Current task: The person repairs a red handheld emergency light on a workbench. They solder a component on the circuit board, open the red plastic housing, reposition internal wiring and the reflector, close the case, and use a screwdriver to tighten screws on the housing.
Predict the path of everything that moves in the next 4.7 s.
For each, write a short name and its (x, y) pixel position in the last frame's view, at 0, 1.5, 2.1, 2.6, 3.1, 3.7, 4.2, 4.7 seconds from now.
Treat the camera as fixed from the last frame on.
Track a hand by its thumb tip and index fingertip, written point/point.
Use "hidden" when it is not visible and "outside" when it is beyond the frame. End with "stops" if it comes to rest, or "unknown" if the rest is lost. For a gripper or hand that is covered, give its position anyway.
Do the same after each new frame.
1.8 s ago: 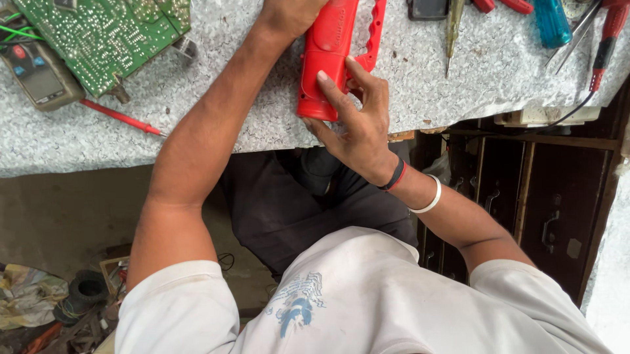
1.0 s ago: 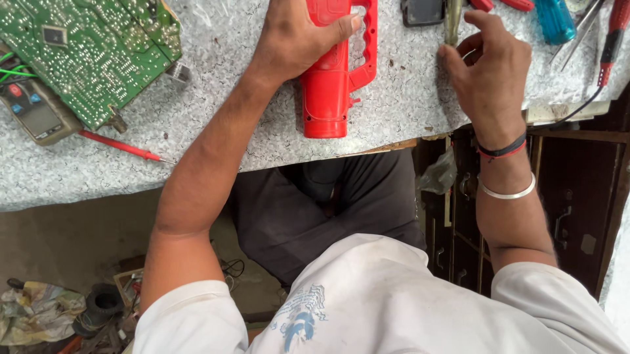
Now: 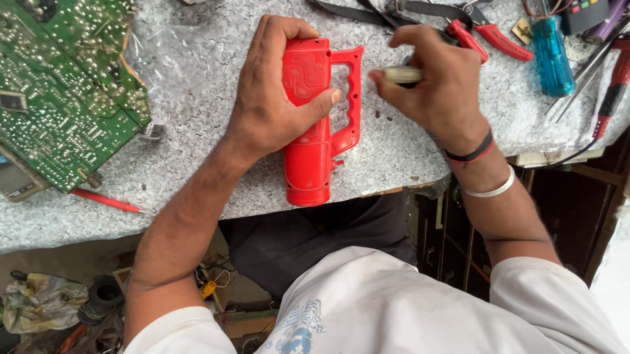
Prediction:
red plastic emergency light: (311, 120) (303, 137) (309, 135) (309, 132) (301, 135) (302, 131) (300, 132) (316, 136)
yellowish clear tester screwdriver: (402, 75) (408, 32) (475, 32) (436, 35) (408, 62) (377, 93) (379, 87) (427, 63)
small black plastic cover: (415, 104) (415, 104) (415, 104) (415, 104) (415, 104) (442, 97) (430, 126) (430, 126)
left hand: (335, 93)/(306, 45) (333, 110)/(302, 63) (339, 109)/(313, 54) (336, 107)/(309, 58) (330, 112)/(302, 59) (331, 109)/(303, 53) (328, 110)/(299, 50) (344, 102)/(315, 49)
right hand: (396, 72)/(412, 56) (417, 47)/(418, 37) (449, 17)/(459, 32) (434, 48)/(442, 35) unknown

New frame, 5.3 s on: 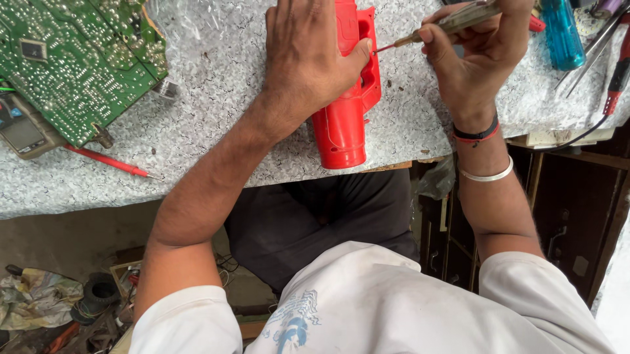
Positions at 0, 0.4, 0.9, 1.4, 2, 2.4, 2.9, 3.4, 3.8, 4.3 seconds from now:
red plastic emergency light: (343, 87) (343, 82) (347, 94) (354, 105) (356, 106) (358, 106) (369, 102) (374, 103) (365, 101) (362, 104)
yellowish clear tester screwdriver: (448, 25) (441, 31) (462, 35) (466, 35) (469, 36) (472, 44) (491, 40) (484, 32) (465, 42) (459, 46)
left hand: (364, 46)/outside (364, 45)/outside (369, 50)/outside (381, 57)/outside (378, 58)/outside (383, 56)/outside (396, 51)/outside (399, 53)/outside (390, 53)/outside (386, 50)/outside
right hand: (427, 32)/outside (416, 40)/outside (422, 49)/outside (425, 59)/outside (431, 56)/outside (432, 67)/outside (447, 56)/outside (446, 45)/outside (442, 54)/outside (445, 61)/(453, 7)

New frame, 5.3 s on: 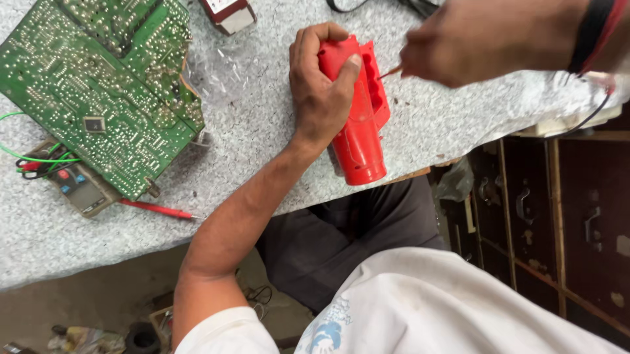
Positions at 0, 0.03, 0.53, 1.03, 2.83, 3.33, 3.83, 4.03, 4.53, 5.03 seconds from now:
red plastic emergency light: (354, 110) (355, 109) (355, 106) (350, 105) (339, 116) (351, 96) (354, 99) (352, 89) (313, 131) (298, 156)
yellowish clear tester screwdriver: (396, 70) (396, 69) (396, 71) hidden hidden outside outside outside (481, 27) (375, 79)
black carrying strap: (379, 5) (379, 5) (379, 5) (379, 5) (379, 5) (379, 5) outside outside (430, 33) (430, 33)
red-handled pliers: outside outside outside outside outside outside outside outside (472, 20) (472, 20)
left hand: (353, 60)/(342, 38) (354, 60)/(343, 39) (355, 56)/(343, 38) (343, 43)/(338, 28) (342, 59)/(327, 61) (353, 26)/(348, 28) (345, 31)/(343, 29) (340, 17)/(341, 16) (286, 137)/(273, 123) (304, 204)/(257, 174)
right hand: (420, 76)/(427, 60) (416, 77)/(425, 65) (416, 81)/(451, 64) (506, 5)/(498, 16) unknown

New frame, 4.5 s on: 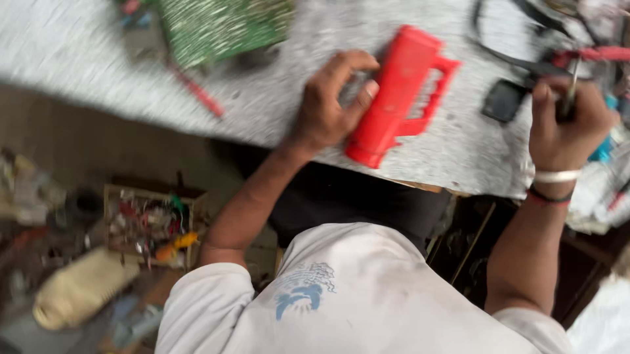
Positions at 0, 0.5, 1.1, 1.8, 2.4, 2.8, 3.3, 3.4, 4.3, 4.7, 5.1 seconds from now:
red plastic emergency light: (397, 95) (376, 107) (403, 88) (397, 95) (405, 89) (408, 89) (409, 95) stops
yellowish clear tester screwdriver: (569, 93) (464, 84) (501, 88) (543, 66) (415, 98) (386, 114) (373, 122) (371, 118) (366, 133) (371, 119) (371, 123)
left hand: (372, 87)/(369, 69) (353, 150)/(330, 104) (376, 130)/(362, 55) (367, 135)/(356, 80) (368, 126)/(365, 71) (371, 125)/(365, 70) (368, 127)/(371, 80) (368, 129)/(371, 84) (366, 133)/(371, 92) (366, 130)/(371, 86) (368, 127)/(375, 88)
right hand: (541, 96)/(545, 101) (439, 88)/(452, 65) (484, 91)/(488, 76) (526, 72)/(539, 57) (408, 102)/(444, 61) (378, 120)/(389, 89) (369, 132)/(368, 95) (362, 130)/(358, 99) (364, 147)/(346, 116) (366, 135)/(351, 97) (361, 136)/(347, 100)

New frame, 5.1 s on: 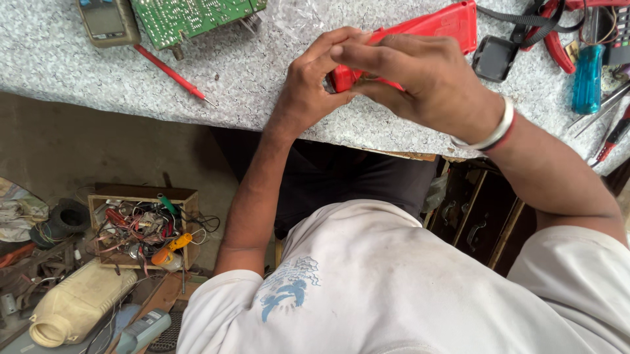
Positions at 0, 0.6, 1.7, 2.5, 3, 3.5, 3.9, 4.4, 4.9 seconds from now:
red plastic emergency light: (406, 47) (407, 45) (413, 43) (409, 46) (411, 49) (424, 46) (436, 42) (403, 32) (404, 35)
yellowish clear tester screwdriver: (368, 76) hidden hidden hidden (368, 88) (390, 74) (408, 63) (409, 36) (381, 67)
left hand: (362, 91)/(367, 44) (364, 95)/(366, 40) (364, 93)/(371, 31) (366, 95)/(371, 36) (363, 95)/(369, 39) (369, 96)/(374, 35) (377, 94)/(386, 25) (355, 71)/(357, 17) (357, 71)/(362, 25)
right hand: (358, 94)/(342, 50) (363, 102)/(342, 58) (360, 98)/(345, 48) (363, 102)/(343, 54) (360, 108)/(344, 46) (353, 102)/(347, 46) (390, 86)/(402, 16) (388, 50)/outside (371, 79)/(379, 38)

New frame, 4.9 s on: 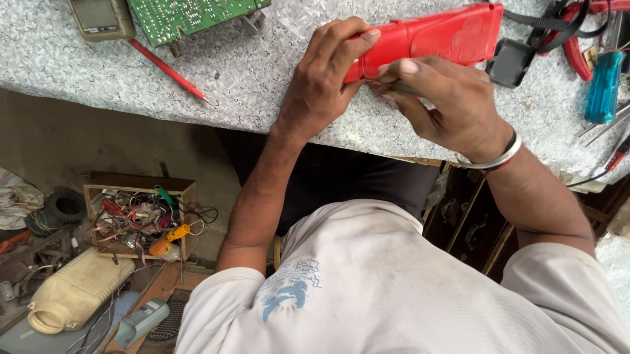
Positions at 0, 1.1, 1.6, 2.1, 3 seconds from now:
yellowish clear tester screwdriver: (399, 87) (372, 99) (428, 60) (418, 77) hidden
left hand: (367, 79)/(377, 34) (368, 85)/(370, 32) (376, 85)/(388, 23) (364, 68)/(385, 21) (373, 73)/(383, 21)
right hand: (385, 95)/(400, 60) (370, 103)/(344, 80) (388, 78)/outside (389, 91)/(434, 46) (387, 97)/(351, 92)

